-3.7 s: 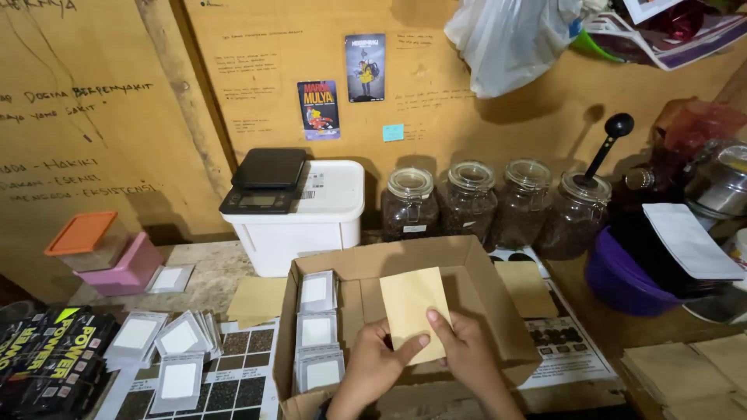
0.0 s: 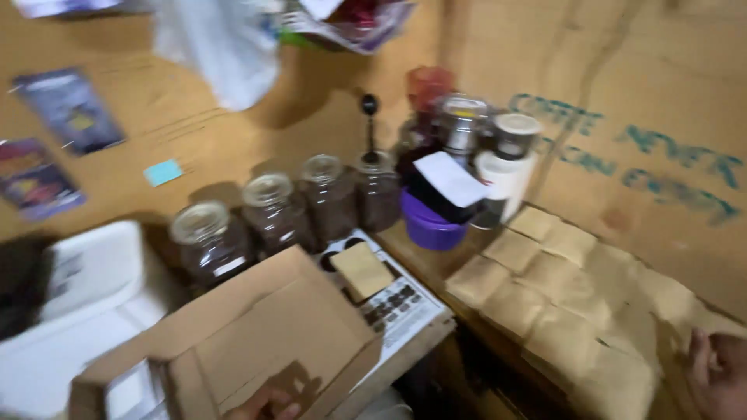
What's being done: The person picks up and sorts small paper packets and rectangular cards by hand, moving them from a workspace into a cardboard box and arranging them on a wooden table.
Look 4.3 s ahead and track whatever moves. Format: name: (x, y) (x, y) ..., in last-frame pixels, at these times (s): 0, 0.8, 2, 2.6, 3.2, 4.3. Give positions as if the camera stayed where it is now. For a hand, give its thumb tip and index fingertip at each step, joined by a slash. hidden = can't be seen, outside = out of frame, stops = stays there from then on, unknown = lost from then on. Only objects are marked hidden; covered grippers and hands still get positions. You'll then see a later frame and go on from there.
brown paper envelope: (362, 268) (355, 261) (372, 263) (253, 371) (204, 393) outside
left hand: (299, 406)/(291, 410) (309, 404)/(316, 390) (296, 407)/(293, 400) (229, 387)/outside outside outside
right hand: (699, 331)/(715, 380) (373, 292)/(363, 275) (407, 262)/(414, 285) (291, 353)/(306, 353) (266, 369)/(276, 382) outside/(215, 407)

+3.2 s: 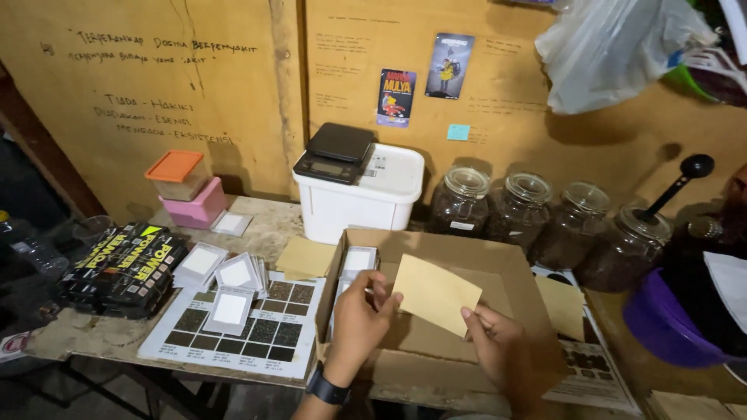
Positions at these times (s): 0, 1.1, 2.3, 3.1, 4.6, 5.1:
brown paper envelope: (435, 294) (396, 286) (390, 288) (386, 287) (398, 309) (396, 313)
left hand: (398, 296)/(385, 283) (416, 321)/(398, 316) (410, 314)/(409, 323) (410, 310)/(405, 320) (388, 294)/(367, 249) (392, 303)/(366, 254)
right hand: (465, 314)/(461, 329) (415, 329)/(412, 309) (415, 325)/(406, 304) (409, 315)/(409, 302) unknown

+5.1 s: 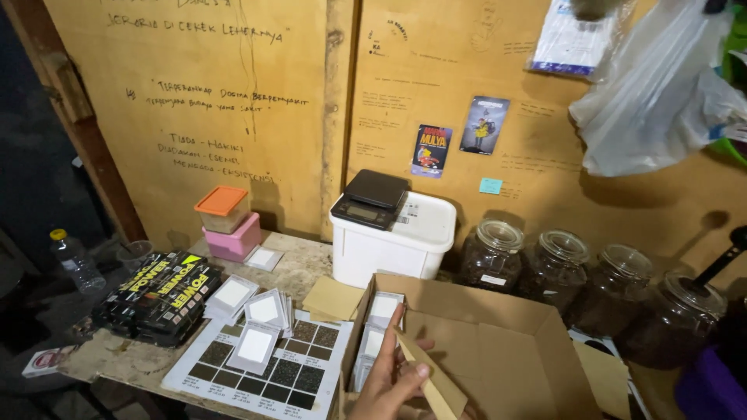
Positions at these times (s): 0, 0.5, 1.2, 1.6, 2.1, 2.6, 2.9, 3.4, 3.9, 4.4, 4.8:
brown paper envelope: (432, 377) (345, 357) (280, 382) (300, 379) (305, 380) (303, 382) (308, 385) (328, 369) (390, 342) (410, 356) (413, 363)
white filter sachet: hidden hidden hidden hidden hidden (378, 390) (379, 392) (404, 369) (483, 368) (466, 384) (469, 388)
left hand: (424, 363)/(398, 306) (334, 347)/(311, 309) (252, 371)/(253, 352) (276, 364)/(276, 342) (282, 365)/(277, 344) (283, 365)/(276, 342) (285, 367)/(277, 344) (310, 357)/(295, 330) (376, 333)/(350, 307) (398, 349)/(377, 315) (402, 357)/(375, 318)

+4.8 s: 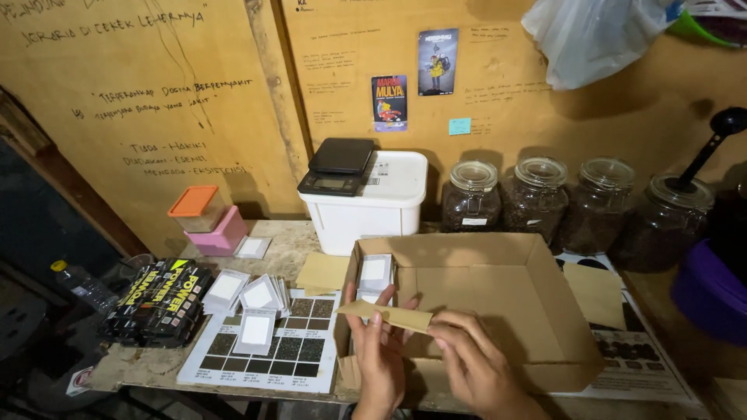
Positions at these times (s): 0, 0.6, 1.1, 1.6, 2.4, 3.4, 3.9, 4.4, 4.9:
brown paper envelope: (391, 316) (385, 318) (383, 322) (394, 328) (451, 323) (464, 315) (459, 303) (460, 309) (467, 327)
white filter sachet: (439, 329) (444, 334) (436, 343) (434, 347) hidden hidden hidden hidden hidden
left hand: (376, 313)/(351, 282) (368, 317)/(355, 285) (365, 320)/(352, 286) (375, 323)/(372, 290) (445, 338)/(424, 290) (476, 341)/(472, 310) (470, 332)/(465, 303) (469, 332)/(467, 310) (476, 350)/(474, 323)
right hand: (443, 343)/(430, 329) (445, 337)/(446, 329) (441, 356)/(443, 337) (442, 353)/(441, 341) (492, 329)/(477, 320) (476, 303)/(461, 307) (469, 316)/(459, 310) (470, 314)/(461, 320) (472, 312)/(459, 310)

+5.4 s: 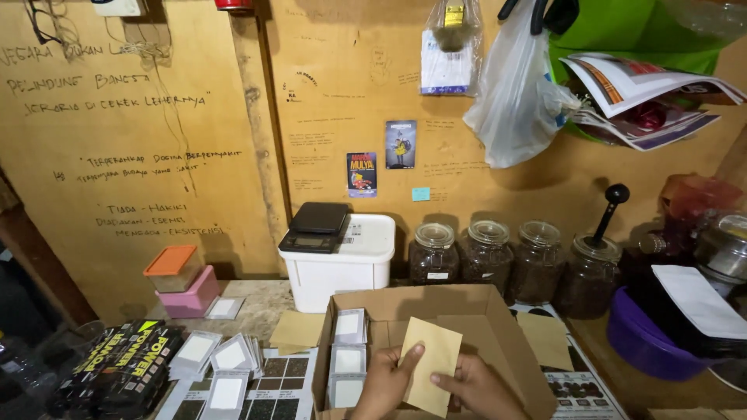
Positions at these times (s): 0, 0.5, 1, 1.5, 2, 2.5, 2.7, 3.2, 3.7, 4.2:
left hand: (421, 346)/(429, 363) (419, 344)/(425, 361) (421, 349)/(423, 366) (429, 358)/(431, 354) (435, 375)/(430, 358) (424, 357)/(428, 354) (437, 377)/(432, 357) (420, 355)/(425, 350) (414, 348)/(423, 364) (432, 386)/(426, 366)
right hand: (431, 376)/(429, 377) (428, 389)/(421, 379) (428, 386)/(425, 367) (436, 365)/(443, 385) (429, 381)/(425, 363) (437, 367)/(424, 366) (439, 363)/(428, 367) (439, 362)/(428, 362) (440, 360)/(430, 365) (441, 360)/(439, 347)

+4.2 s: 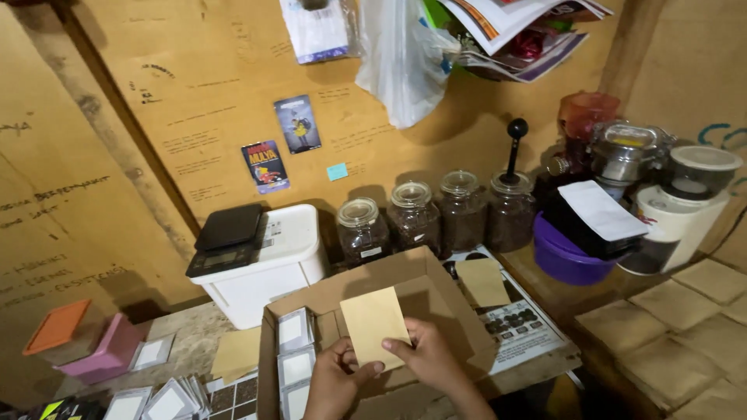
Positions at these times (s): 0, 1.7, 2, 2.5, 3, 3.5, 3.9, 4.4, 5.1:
brown paper envelope: (377, 330) outside outside outside outside hidden hidden hidden hidden
brown paper envelope: (482, 282) (482, 282) (482, 282) (482, 282) (482, 282) (482, 282) (487, 281) (492, 271) (359, 332)
right hand: (382, 340)/(380, 326) outside outside outside (568, 367)/(568, 349) (500, 313)/(489, 299) (511, 307)/(507, 294) (517, 297)/(521, 286) (379, 373)/(370, 358)

